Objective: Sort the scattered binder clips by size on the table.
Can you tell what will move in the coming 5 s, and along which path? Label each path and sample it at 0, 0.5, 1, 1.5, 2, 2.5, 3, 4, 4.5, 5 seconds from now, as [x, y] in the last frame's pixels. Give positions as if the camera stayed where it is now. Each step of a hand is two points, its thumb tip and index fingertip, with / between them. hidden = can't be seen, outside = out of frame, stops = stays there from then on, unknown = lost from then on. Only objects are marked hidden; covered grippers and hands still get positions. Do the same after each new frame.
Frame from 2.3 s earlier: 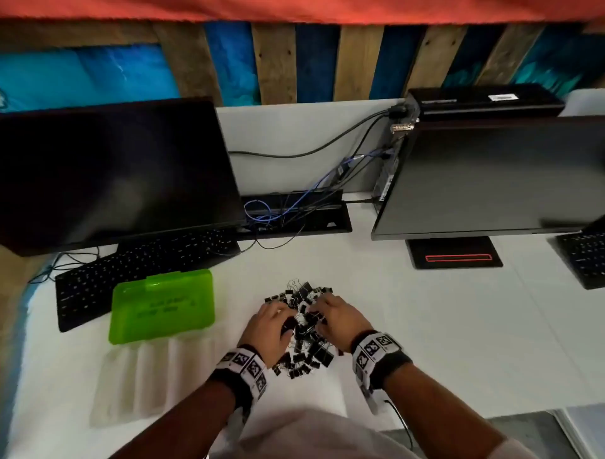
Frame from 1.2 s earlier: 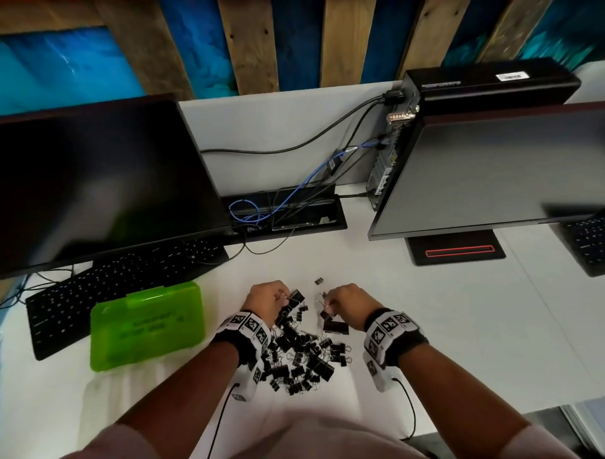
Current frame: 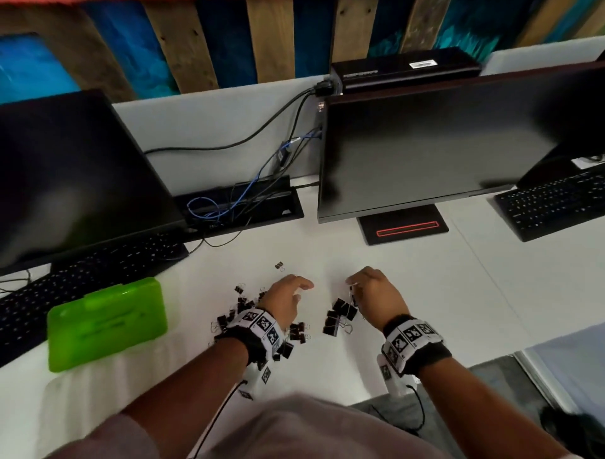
large black binder clip: [279, 348] [279, 348] [280, 356] [314, 294] [333, 289] stops
medium black binder clip: hidden hidden hidden [305, 346] [305, 346] hidden hidden [317, 361] [325, 363] [325, 363]
left hand: [294, 295]/[310, 285] [246, 328]/[244, 294] [242, 334]/[235, 300] [244, 340]/[228, 304] [238, 346]/[222, 314] [252, 328]/[267, 305] [256, 322]/[256, 299] [279, 335]/[281, 321] [293, 337]/[304, 323] [294, 332]/[310, 323]
right hand: [358, 288]/[347, 283] [282, 337]/[280, 342] [288, 342]/[279, 346] [331, 283]/[321, 281] [342, 287]/[334, 277] [291, 321]/[289, 317] [286, 298]/[274, 297] [323, 354]/[315, 352] [331, 321]/[320, 321] [324, 284]/[313, 272]

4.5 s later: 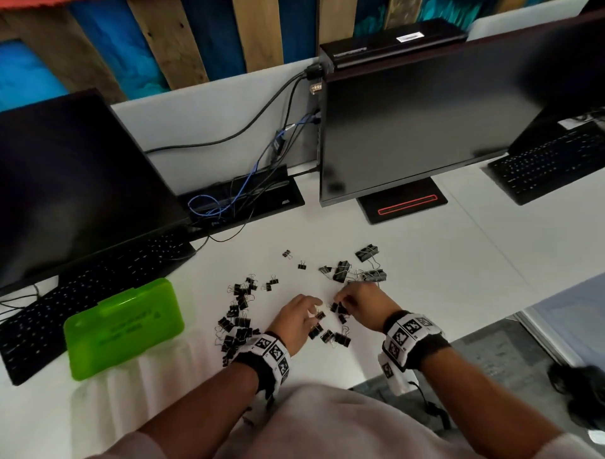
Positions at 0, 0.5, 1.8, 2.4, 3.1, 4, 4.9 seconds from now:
left hand: [311, 318]/[321, 304] [311, 314]/[326, 304] [332, 347]/[335, 335] [332, 349]/[332, 329] [273, 313]/[268, 302] [225, 321]/[228, 308] [211, 343]/[222, 316]
right hand: [346, 299]/[336, 300] [334, 266]/[322, 255] [373, 329]/[364, 330] [352, 316]/[346, 315] [307, 307]/[298, 295] [243, 297]/[239, 300] [244, 338]/[232, 339]

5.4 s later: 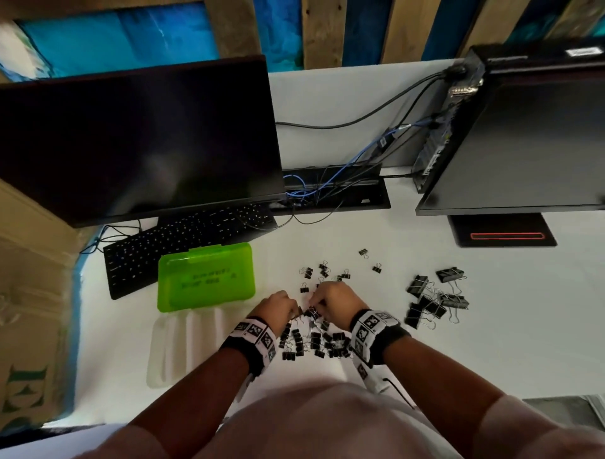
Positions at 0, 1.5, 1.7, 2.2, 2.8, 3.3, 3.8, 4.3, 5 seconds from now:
medium black binder clip: hidden hidden hidden hidden hidden hidden [319, 305] [385, 337] [384, 340]
left hand: [289, 311]/[297, 312] [337, 321]/[333, 319] [369, 353]/[368, 349] [365, 336]/[375, 330] [297, 327]/[301, 326] [283, 323]/[299, 323] [268, 321]/[288, 307] [363, 351]/[372, 348] [351, 350]/[349, 329]
right hand: [319, 304]/[312, 307] [383, 316]/[378, 313] [411, 346]/[402, 344] [411, 340]/[407, 345] [341, 316]/[337, 320] [325, 294]/[318, 289] [326, 297]/[320, 295] [393, 332]/[387, 327] [398, 338]/[392, 340]

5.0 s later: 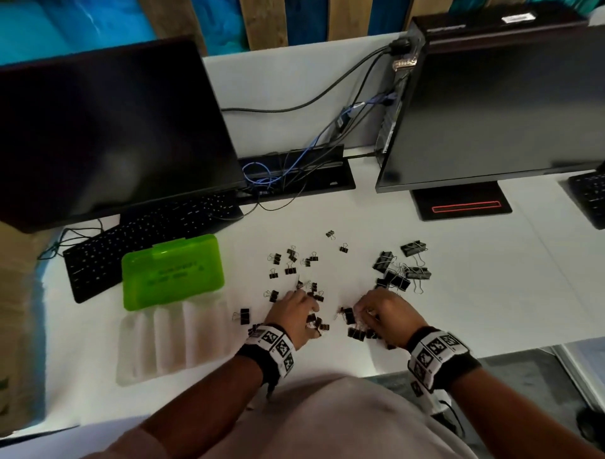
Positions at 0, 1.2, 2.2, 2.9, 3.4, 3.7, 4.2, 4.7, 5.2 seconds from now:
medium black binder clip: hidden hidden hidden hidden [344, 283] [350, 307] [341, 302] stops
left hand: [319, 329]/[317, 309] [275, 298]/[276, 286] [273, 330]/[271, 296] [287, 303]/[285, 274] [309, 316]/[318, 296] [298, 303]/[301, 282] [293, 325]/[299, 276] [302, 312]/[312, 293] [284, 302]/[289, 274]
right hand: [362, 313]/[356, 315] [296, 310]/[294, 298] [342, 307]/[339, 308] [306, 277]/[303, 279] [350, 282]/[346, 278] [359, 301]/[350, 299] [339, 278]/[328, 271] [344, 297]/[324, 295] [338, 288]/[329, 296]

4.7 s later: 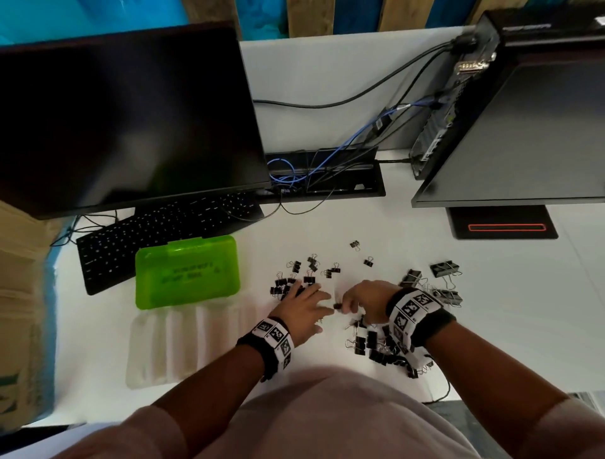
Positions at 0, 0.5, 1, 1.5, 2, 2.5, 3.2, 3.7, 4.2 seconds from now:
medium black binder clip: hidden hidden hidden hidden hidden [279, 346] [280, 362] stops
medium black binder clip: hidden hidden hidden hidden hidden [311, 349] [298, 362] stops
left hand: [320, 327]/[332, 307] [302, 315]/[309, 285] [302, 344]/[317, 295] [287, 324]/[300, 276] [283, 349]/[284, 322] [274, 334]/[281, 332] [279, 305]/[287, 288] [282, 294]/[291, 291] [263, 338]/[281, 338]
right hand: [367, 318]/[345, 312] [361, 306]/[350, 314] [367, 309]/[353, 316] [346, 317]/[340, 317] [333, 298]/[336, 301] [311, 341]/[314, 341] [320, 291]/[303, 288] [307, 291]/[299, 286] [298, 322]/[294, 316]

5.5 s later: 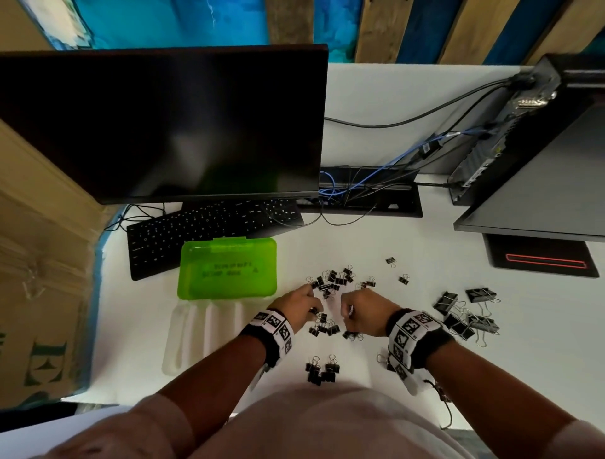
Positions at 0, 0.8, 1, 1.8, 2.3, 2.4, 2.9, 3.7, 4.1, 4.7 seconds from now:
left hand: [314, 315]/[320, 308] [294, 320]/[290, 328] [293, 321]/[293, 332] [315, 322]/[313, 324] [314, 348]/[312, 350] [311, 358]/[313, 356] [300, 283]/[310, 266] [319, 352]/[320, 349] [321, 335]/[318, 319] [286, 311]/[301, 298]
right hand: [350, 320]/[345, 318] [340, 352]/[340, 353] [337, 355]/[342, 358] [346, 290]/[335, 277] [343, 280]/[319, 269] [337, 279]/[326, 276] [348, 285]/[343, 271] [353, 354]/[342, 353] [366, 333]/[363, 336] [378, 278]/[372, 269]

